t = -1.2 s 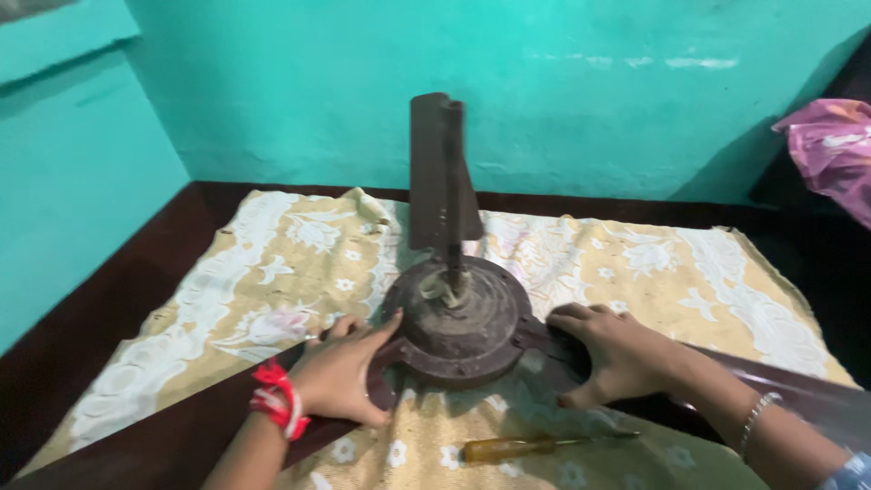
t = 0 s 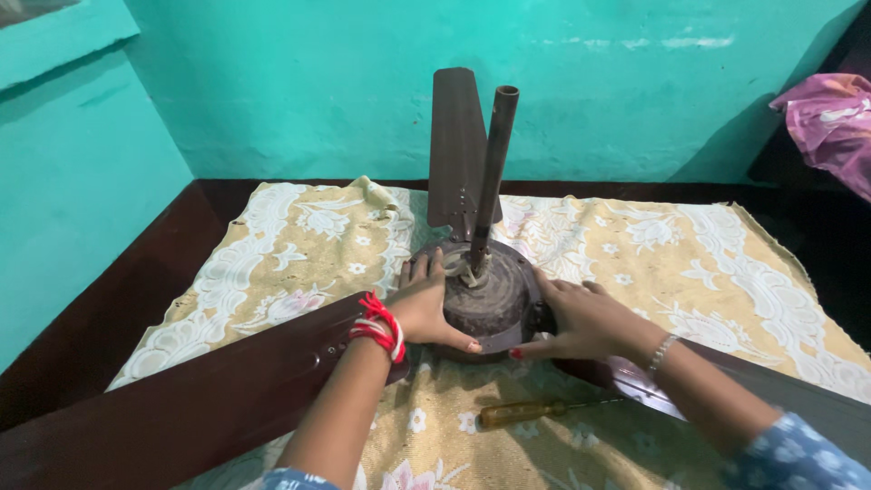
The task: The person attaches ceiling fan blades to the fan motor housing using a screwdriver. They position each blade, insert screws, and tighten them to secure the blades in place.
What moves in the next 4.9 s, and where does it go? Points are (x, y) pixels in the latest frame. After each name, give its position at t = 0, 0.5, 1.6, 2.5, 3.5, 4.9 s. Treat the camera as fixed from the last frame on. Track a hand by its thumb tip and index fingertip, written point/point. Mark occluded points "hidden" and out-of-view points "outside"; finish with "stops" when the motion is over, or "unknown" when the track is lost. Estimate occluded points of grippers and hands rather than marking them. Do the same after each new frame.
dark brown three-blade ceiling fan: (475, 295) (475, 288) (484, 285) (479, 288) (480, 296) (499, 354)
left hand: (473, 357)/(433, 249) (473, 351)/(424, 254) (467, 355)/(435, 249) (470, 353)/(434, 251) (492, 288)/(453, 234) (496, 279)/(453, 226)
right hand: (518, 358)/(541, 265) (523, 348)/(533, 251) (512, 363)/(546, 261) (515, 358)/(541, 259) (498, 330)/(538, 260) (614, 298)/(634, 255)

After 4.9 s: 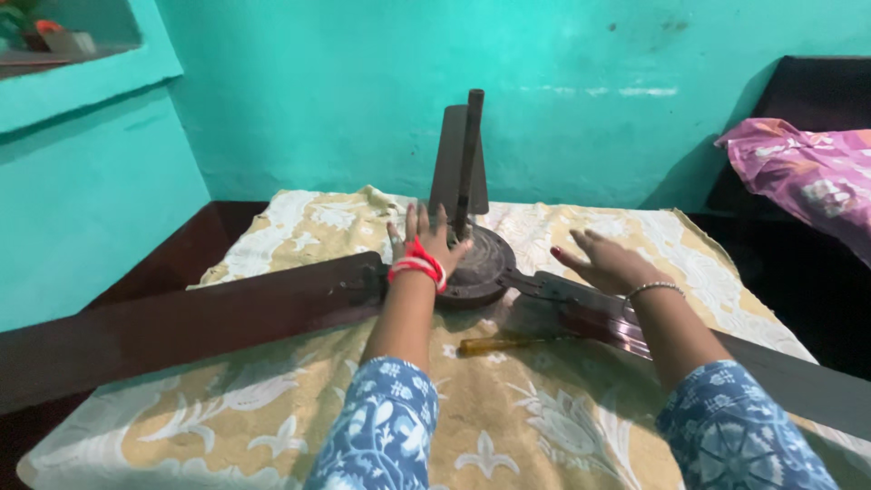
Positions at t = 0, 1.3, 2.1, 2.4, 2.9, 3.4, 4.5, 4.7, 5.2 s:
left hand: (470, 244)/(438, 205) (318, 248)/(274, 221) (454, 256)/(416, 218) (450, 233)/(409, 214) (349, 154)/(411, 145) (363, 227)/(413, 215) (439, 195)/(415, 225) stops
right hand: (556, 254)/(576, 229) (445, 199)/(469, 199) (575, 252)/(601, 228) (535, 217)/(559, 202) (671, 177)/(577, 160) (646, 233)/(559, 223) (547, 207)/(570, 244) (549, 201)/(571, 237) (544, 210)/(569, 242)

